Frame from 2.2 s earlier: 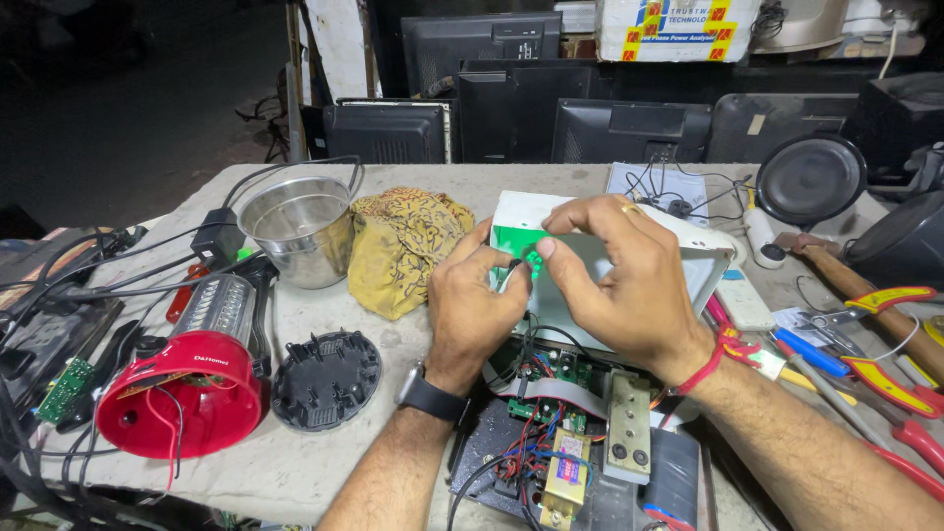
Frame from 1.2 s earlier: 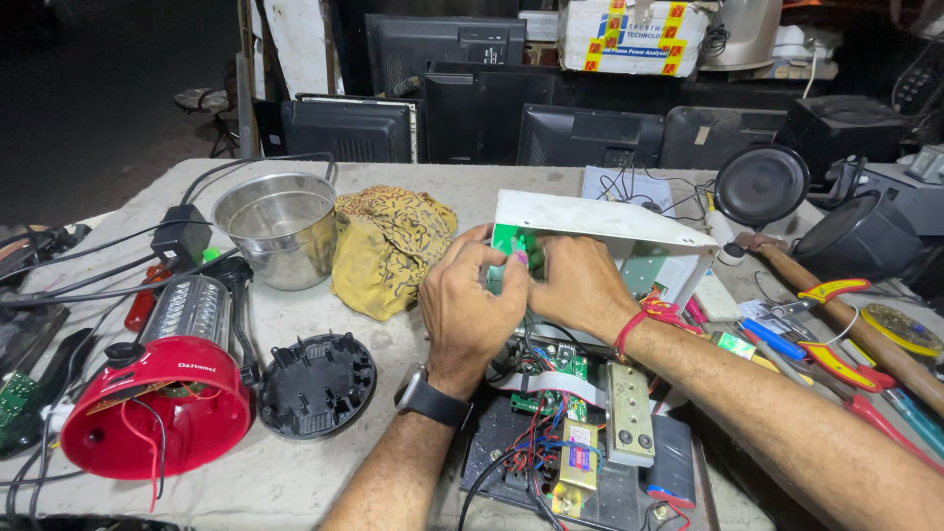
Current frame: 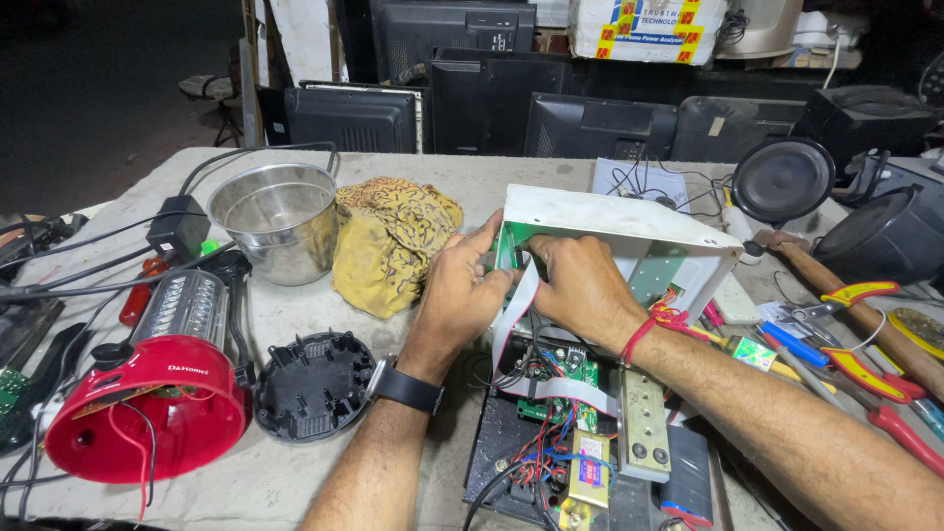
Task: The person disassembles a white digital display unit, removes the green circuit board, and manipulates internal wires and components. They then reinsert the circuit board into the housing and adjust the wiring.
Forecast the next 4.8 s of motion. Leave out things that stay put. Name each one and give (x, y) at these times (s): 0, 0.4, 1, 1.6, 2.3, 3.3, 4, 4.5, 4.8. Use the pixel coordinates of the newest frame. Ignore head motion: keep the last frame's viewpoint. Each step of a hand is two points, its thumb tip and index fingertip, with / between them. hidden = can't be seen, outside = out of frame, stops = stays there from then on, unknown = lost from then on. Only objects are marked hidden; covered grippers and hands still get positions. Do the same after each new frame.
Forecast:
white display unit housing: (622, 258) (624, 257) (612, 250) (571, 234) (578, 246) (625, 237) (609, 241) (624, 238) (627, 236)
yellow patterned cloth: (391, 242) (391, 242) (391, 242) (391, 242) (391, 242) (391, 242) (391, 242) (391, 242) (395, 217)
grey ribbon cable: (510, 313) (510, 316) (515, 312) (531, 315) (514, 322) (498, 324) (518, 326) stops
left hand: (503, 272)/(501, 209) (497, 276)/(500, 212) (500, 271)/(499, 199) (499, 260)/(495, 201) (497, 288)/(489, 211) (509, 255)/(498, 197) (514, 271)/(495, 209) (405, 262)/(390, 218) (382, 255)/(371, 242)
right hand: (513, 279)/(534, 265) (521, 276)/(530, 251) (519, 266)/(534, 260) (506, 261)/(506, 252) (539, 272)/(521, 268) (529, 250)/(530, 226) (523, 224)/(530, 221) (534, 229)/(544, 224) (535, 228)/(539, 225)

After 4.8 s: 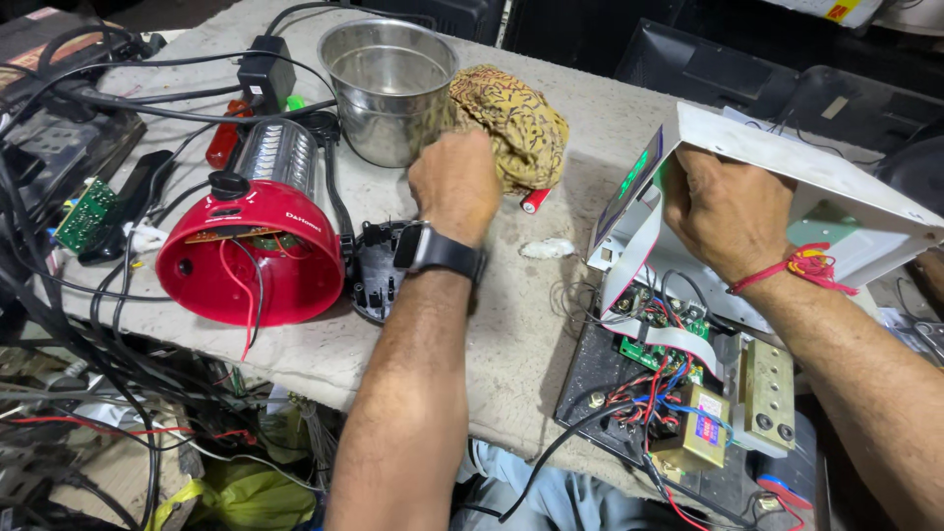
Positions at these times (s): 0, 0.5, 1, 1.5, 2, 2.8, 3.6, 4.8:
white display unit housing: (789, 207) (784, 202) (764, 196) (742, 188) (750, 219) (722, 221) (633, 179) (563, 152)
green LED display circuit board: (661, 172) (661, 166) (650, 173) (648, 173) (644, 175) (634, 172) (566, 154) (514, 128)
yellow patterned cloth: (504, 125) (538, 105) (547, 134) stops
round black plastic cover: (378, 271) (378, 271) (452, 276) (510, 179) (456, 220) stops
dark base plate with electronics: (686, 398) (686, 398) (686, 398) (686, 398) (686, 398) (686, 398) (619, 377) (582, 392)
grey ribbon cable: (619, 277) (618, 276) (611, 274) (606, 272) (590, 284) (592, 271) (546, 237) (514, 241)
left hand: (486, 165)/(476, 147) (482, 103)/(476, 44) (454, 320)/(443, 234) (493, 204)/(481, 157) (630, 233)/(653, 117) (643, 183)/(650, 145) (573, 158)/(573, 148) (522, 145)/(518, 126)
right hand: (675, 173)/(682, 171) (677, 162)/(682, 159) (667, 172)/(670, 156) (664, 167)/(668, 158) (660, 188)/(656, 151) (808, 328)/(811, 287) (663, 505)/(694, 468) (790, 500)/(792, 472)

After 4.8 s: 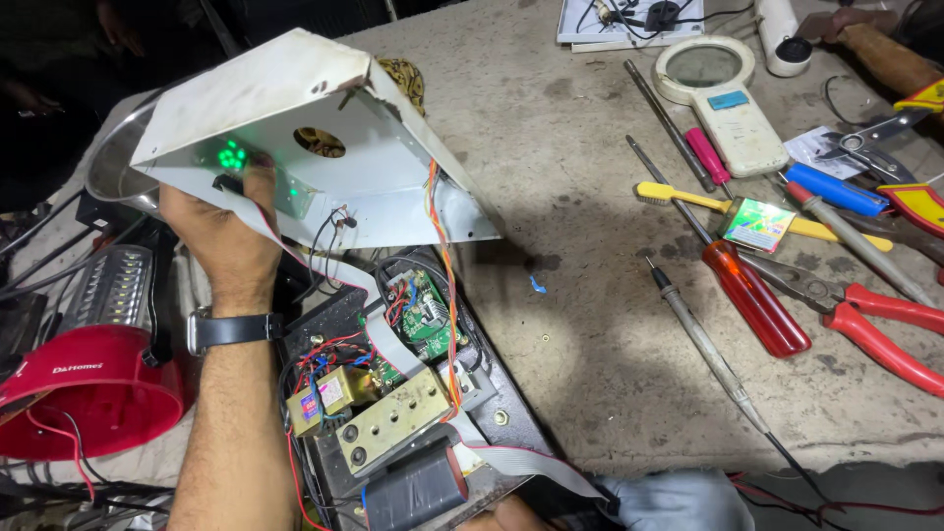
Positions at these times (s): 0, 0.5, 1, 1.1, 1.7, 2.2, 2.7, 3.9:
white display unit housing: (317, 148) (337, 149) (337, 147) (332, 152) (309, 158) (324, 159) (329, 149) (492, 151)
green LED display circuit board: (233, 158) (243, 161) (238, 159) (236, 160) (207, 169) (218, 169) (219, 160) (302, 146)
left hand: (261, 167)/(235, 154) (265, 168)/(234, 146) (262, 174)/(225, 140) (260, 177)/(223, 146) (222, 174)/(176, 145) (233, 175)/(181, 139) (237, 166)/(180, 127) (317, 162)/(256, 89)
right hand: (669, 452)/(669, 415) (525, 297)/(526, 271) (473, 258)/(459, 236) (494, 253)/(495, 240) (522, 303)/(551, 295) outside outside (601, 204)/(604, 168)

